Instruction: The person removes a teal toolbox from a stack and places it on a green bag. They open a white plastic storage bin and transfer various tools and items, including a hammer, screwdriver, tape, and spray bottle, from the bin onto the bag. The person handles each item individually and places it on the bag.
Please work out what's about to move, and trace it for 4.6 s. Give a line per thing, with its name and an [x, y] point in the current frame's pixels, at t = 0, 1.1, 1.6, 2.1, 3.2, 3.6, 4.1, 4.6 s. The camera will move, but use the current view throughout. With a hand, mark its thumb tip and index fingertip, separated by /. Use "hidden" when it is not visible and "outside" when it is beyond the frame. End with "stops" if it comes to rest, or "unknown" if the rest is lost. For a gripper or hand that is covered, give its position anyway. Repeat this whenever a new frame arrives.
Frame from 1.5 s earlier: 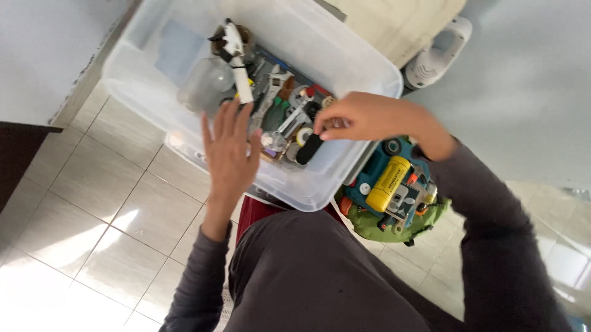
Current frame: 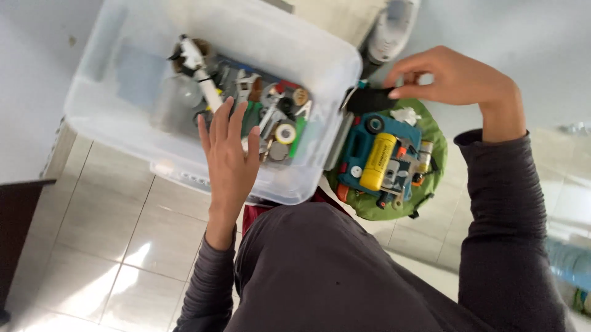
flat black pouch: [369, 100] [397, 142] [408, 135] stops
small translucent plastic piece: hidden hidden hidden hidden [291, 131] [356, 107] [411, 159] [416, 157]
left hand: [257, 129]/[244, 105] [305, 124]/[300, 103] [244, 123]/[234, 102] [224, 125]/[217, 108] [226, 120]/[219, 105] [232, 124]/[224, 106] [275, 125]/[271, 104] [289, 128]/[287, 108]
right hand: [395, 100]/[391, 92] [409, 153]/[407, 154] [411, 78]/[412, 82] [281, 123]/[274, 115] [293, 136]/[298, 128] [362, 104]/[364, 103] [412, 171]/[410, 170] [415, 183]/[413, 187]

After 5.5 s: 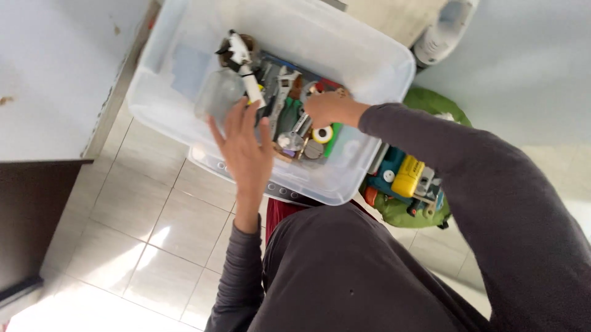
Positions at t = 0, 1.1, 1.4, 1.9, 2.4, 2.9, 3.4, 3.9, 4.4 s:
yellow and white tape roll: [322, 134] [318, 124] [430, 110] [464, 175] [446, 182] [444, 177] [488, 181] hidden hidden
left hand: [264, 119]/[260, 103] [269, 113]/[266, 99] [281, 116]/[276, 100] [382, 133]/[384, 116] [424, 139]/[426, 123] [395, 122]/[395, 106] [304, 115]/[302, 96] [282, 122]/[277, 105] [280, 122]/[274, 106]
right hand: [315, 124]/[321, 121] [319, 126]/[326, 110] [433, 112]/[429, 95] [470, 175]/[475, 176] [452, 182]/[455, 185] [450, 177]/[449, 183] [492, 118]/[489, 113] [316, 114]/[316, 107] [298, 149]/[288, 124]

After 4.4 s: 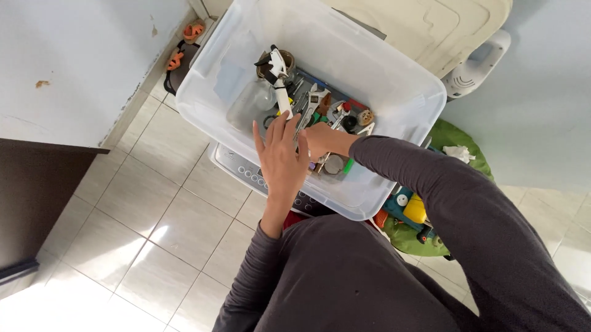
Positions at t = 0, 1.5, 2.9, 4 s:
chrome socket wrench: hidden hidden [313, 133] [319, 120]
left hand: [304, 131]/[300, 116] [408, 149]/[413, 137] [294, 119]/[293, 104] [300, 117]/[298, 102]
right hand: [312, 160]/[305, 135] [456, 192]/[454, 191] [323, 120]/[327, 122] [329, 120]/[328, 116]

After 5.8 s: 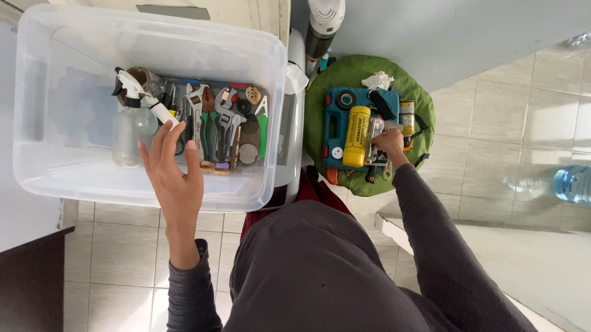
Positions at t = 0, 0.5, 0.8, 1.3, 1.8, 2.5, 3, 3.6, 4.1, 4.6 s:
green-handled rusty pliers: [209, 114] [209, 114] [209, 114] hidden hidden [204, 80] [409, 92] [381, 135] [375, 140] [375, 139]
left hand: [191, 141]/[186, 122] [159, 153]/[150, 137] unknown
right hand: [375, 138]/[375, 143] [358, 101]/[362, 106] [257, 85]/[260, 83] [218, 129]/[208, 131] [218, 137]/[209, 130] [224, 108]/[180, 70] [397, 90]/[418, 86] [376, 122]/[395, 127] [371, 124]/[394, 128] [371, 124]/[394, 128]

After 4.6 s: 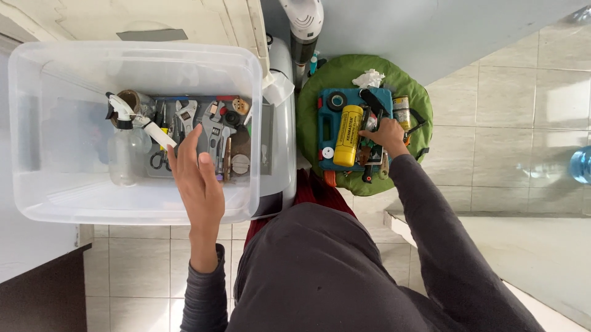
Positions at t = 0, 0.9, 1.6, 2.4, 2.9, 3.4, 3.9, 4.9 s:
long silver adjustable wrench: [187, 120] [187, 120] [187, 120] [201, 131] [184, 135] [167, 69] [403, 69] [399, 146]
left hand: [200, 156]/[202, 127] [99, 189]/[79, 178] [121, 174]/[100, 161] [120, 172]/[98, 159] [114, 170]/[92, 157] [121, 164]/[100, 152] [253, 131]/[244, 106] [388, 122]/[381, 107]
right hand: [360, 130]/[383, 132] [167, 126]/[173, 120] [201, 146]/[198, 147] [217, 144]/[201, 151] [191, 141]/[181, 140] [175, 44]/[180, 42] [392, 65]/[390, 60] [396, 139]/[400, 141]

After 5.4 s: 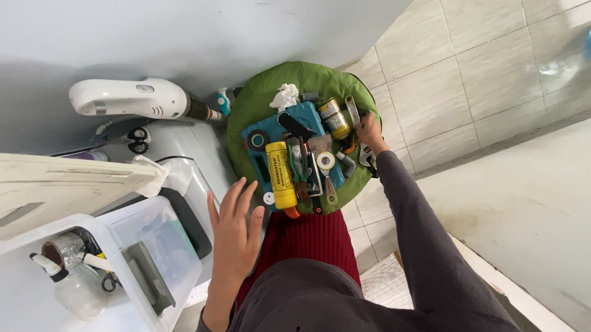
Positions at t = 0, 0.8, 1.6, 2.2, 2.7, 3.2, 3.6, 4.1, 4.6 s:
short chrome tube wrench: [160, 254] [160, 254] [160, 254] [160, 254] [175, 239] [160, 263] outside [268, 146] [365, 137]
left hand: [261, 209]/[255, 185] [222, 241]/[212, 215] outside outside outside outside outside outside/[6, 330] [130, 277]/[115, 255]
right hand: [354, 125]/[365, 120] [356, 108]/[351, 103] [60, 282]/[62, 281] [168, 229]/[164, 230] [191, 220]/[183, 218] [168, 232]/[165, 229] [40, 315]/[42, 301] [284, 139]/[284, 133] [362, 131]/[364, 132]

